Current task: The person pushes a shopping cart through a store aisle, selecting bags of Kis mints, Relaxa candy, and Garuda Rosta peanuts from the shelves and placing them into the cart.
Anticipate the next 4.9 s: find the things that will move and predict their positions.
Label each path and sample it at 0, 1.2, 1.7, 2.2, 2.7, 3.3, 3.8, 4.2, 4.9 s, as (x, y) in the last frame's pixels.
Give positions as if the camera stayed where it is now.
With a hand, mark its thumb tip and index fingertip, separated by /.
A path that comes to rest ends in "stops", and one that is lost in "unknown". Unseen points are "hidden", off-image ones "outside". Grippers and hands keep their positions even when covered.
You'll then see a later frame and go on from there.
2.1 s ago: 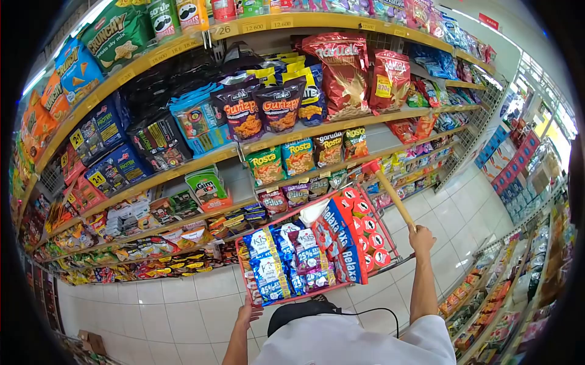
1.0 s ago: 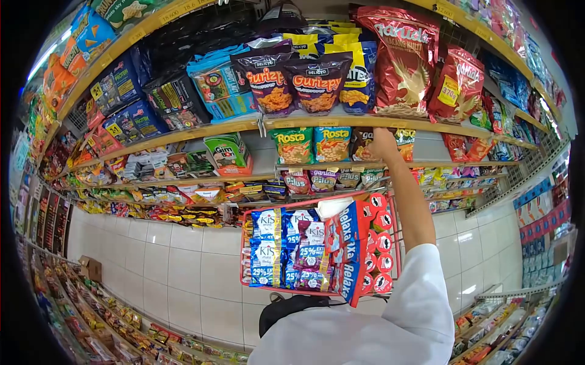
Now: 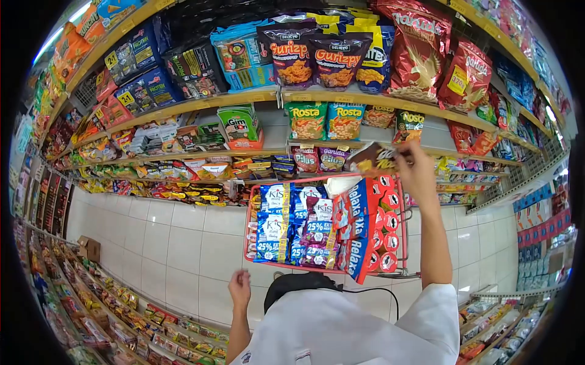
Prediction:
brown Garuda Rosta peanut bag: (373, 160) (303, 221) (306, 173) (306, 181) (311, 177) (317, 182) stops
left hand: (246, 273)/(246, 271) (306, 234)/(297, 213) (307, 174)/(300, 164) (301, 173)/(297, 169) (311, 189)/(301, 166) (315, 194)/(305, 177) (309, 190)/(305, 177) (311, 191)/(301, 172) (250, 251)/(241, 244)
right hand: (401, 154)/(405, 149) (310, 217)/(311, 213) (397, 250)/(397, 246) (427, 277)/(425, 275) (423, 273)/(421, 271) (422, 273)/(420, 272) (422, 273)/(419, 272) (423, 268)/(420, 268) (387, 121)/(390, 109)

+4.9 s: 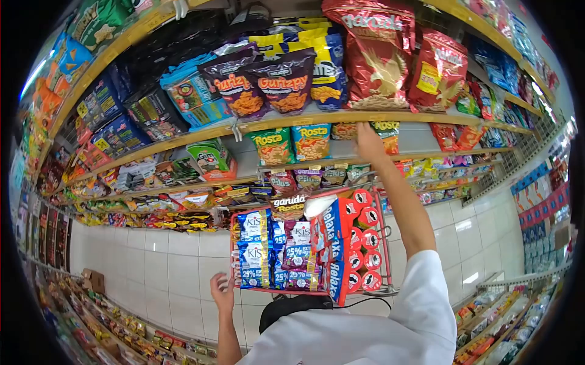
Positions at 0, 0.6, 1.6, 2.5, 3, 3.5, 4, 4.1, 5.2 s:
brown Garuda Rosta peanut bag: (345, 130) (345, 134) (361, 144) (272, 298) (285, 276) (285, 267) (292, 240) (289, 231) (288, 217)
left hand: (233, 281)/(223, 274) (260, 350)/(254, 349) (256, 337)/(254, 337) (263, 284)/(272, 280) (266, 289)/(261, 265) (272, 274)/(263, 261) (283, 266)/(271, 248) (280, 255)/(267, 238) (293, 231)/(267, 198)
right hand: (354, 136)/(356, 122) (351, 135)/(353, 118) (375, 150)/(376, 141) (275, 305)/(266, 301) (285, 295)/(294, 279) (297, 284)/(313, 263) (302, 239)/(301, 218) (300, 232)/(289, 216) (288, 211)/(288, 203)

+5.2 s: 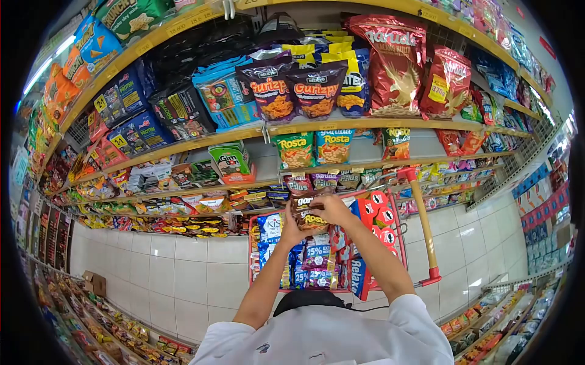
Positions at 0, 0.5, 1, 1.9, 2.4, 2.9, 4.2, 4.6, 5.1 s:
blue Garuda Rosta peanut bag: (334, 147) (334, 147) (334, 147) (334, 147) (356, 150) (373, 161) (314, 235) stops
left hand: (316, 230)/(291, 199) (289, 253)/(278, 242) (273, 332)/(269, 329) (276, 336)/(275, 336) (287, 356)/(286, 355) (275, 334)/(275, 334) (309, 245)/(298, 230) (317, 254)/(292, 229) (318, 251)/(292, 226)
right hand: (313, 211)/(313, 203) (365, 170)/(365, 167) (366, 136)/(370, 125) (337, 148)/(344, 141) (364, 151)/(367, 146) (387, 167)/(388, 161) (325, 238)/(330, 225) (323, 236)/(334, 225) (323, 242)/(329, 237)

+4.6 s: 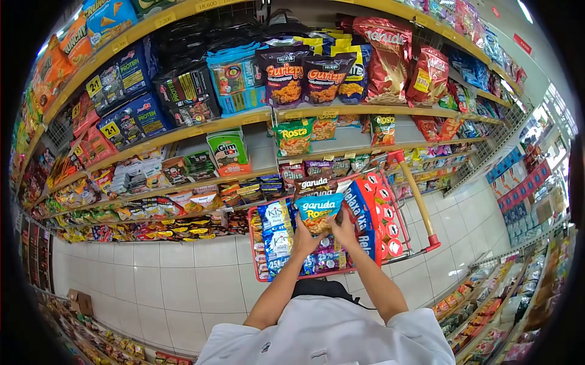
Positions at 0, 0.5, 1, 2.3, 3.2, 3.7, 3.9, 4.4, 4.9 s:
blue Garuda Rosta peanut bag: (324, 128) (324, 128) (324, 128) (323, 129) (376, 181) (325, 228) (327, 230) (332, 231) (334, 229)
left hand: (326, 234)/(299, 212) (325, 232)/(299, 209) (333, 225)/(298, 210) (273, 340)/(271, 341) (261, 290)/(259, 289) (322, 237)/(299, 216) (334, 245)/(299, 217) (318, 226)/(293, 206) (318, 225)/(302, 211)
right hand: (329, 217)/(337, 205) (330, 222)/(334, 218) (337, 229)/(344, 217) (325, 133)/(327, 112) (389, 188)/(389, 166) (337, 229)/(328, 211) (333, 235)/(323, 216) (343, 237)/(356, 224) (330, 253)/(348, 236)

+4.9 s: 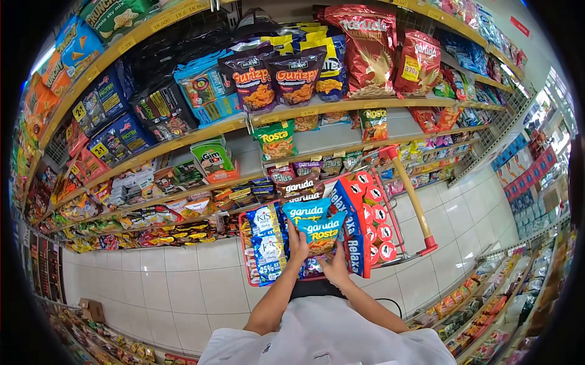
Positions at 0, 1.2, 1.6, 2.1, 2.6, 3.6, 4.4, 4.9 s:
red shopping cart: (319, 230) (319, 230) (319, 230) (319, 230) (320, 232) (318, 237) (313, 244) (308, 241)
left hand: (302, 231)/(288, 216) (278, 216)/(292, 211) (272, 219)/(272, 210) (237, 266)/(229, 266) (249, 275)/(248, 271) (245, 277)/(249, 276) (240, 281)/(243, 283) (276, 350)/(279, 355)
right hand: (319, 258)/(337, 240) (331, 264)/(333, 256) (325, 265)/(324, 259) (433, 210)/(431, 207) (417, 215)/(420, 221) (418, 217)/(418, 224) (319, 172)/(319, 155) (276, 139)/(266, 126)

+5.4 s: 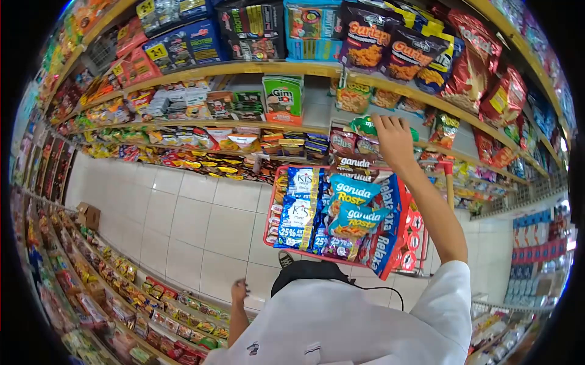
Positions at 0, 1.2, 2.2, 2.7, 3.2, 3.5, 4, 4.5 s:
green Garuda Rosta peanut bag: (377, 128) (344, 244) (353, 243) stops
left hand: (244, 278)/(245, 281) (338, 256)/(328, 214) (338, 259)/(325, 217) (343, 256)/(325, 219) (344, 256)/(323, 222) (335, 255)/(319, 233) (278, 286)/(271, 282) (271, 302)/(270, 302)
right hand: (382, 130)/(377, 117) (353, 252)/(355, 232) (373, 254)/(373, 239) (376, 255)/(377, 241) (408, 212)/(400, 203) (407, 162)/(402, 152) (366, 105)/(365, 91) (405, 153)/(407, 138)

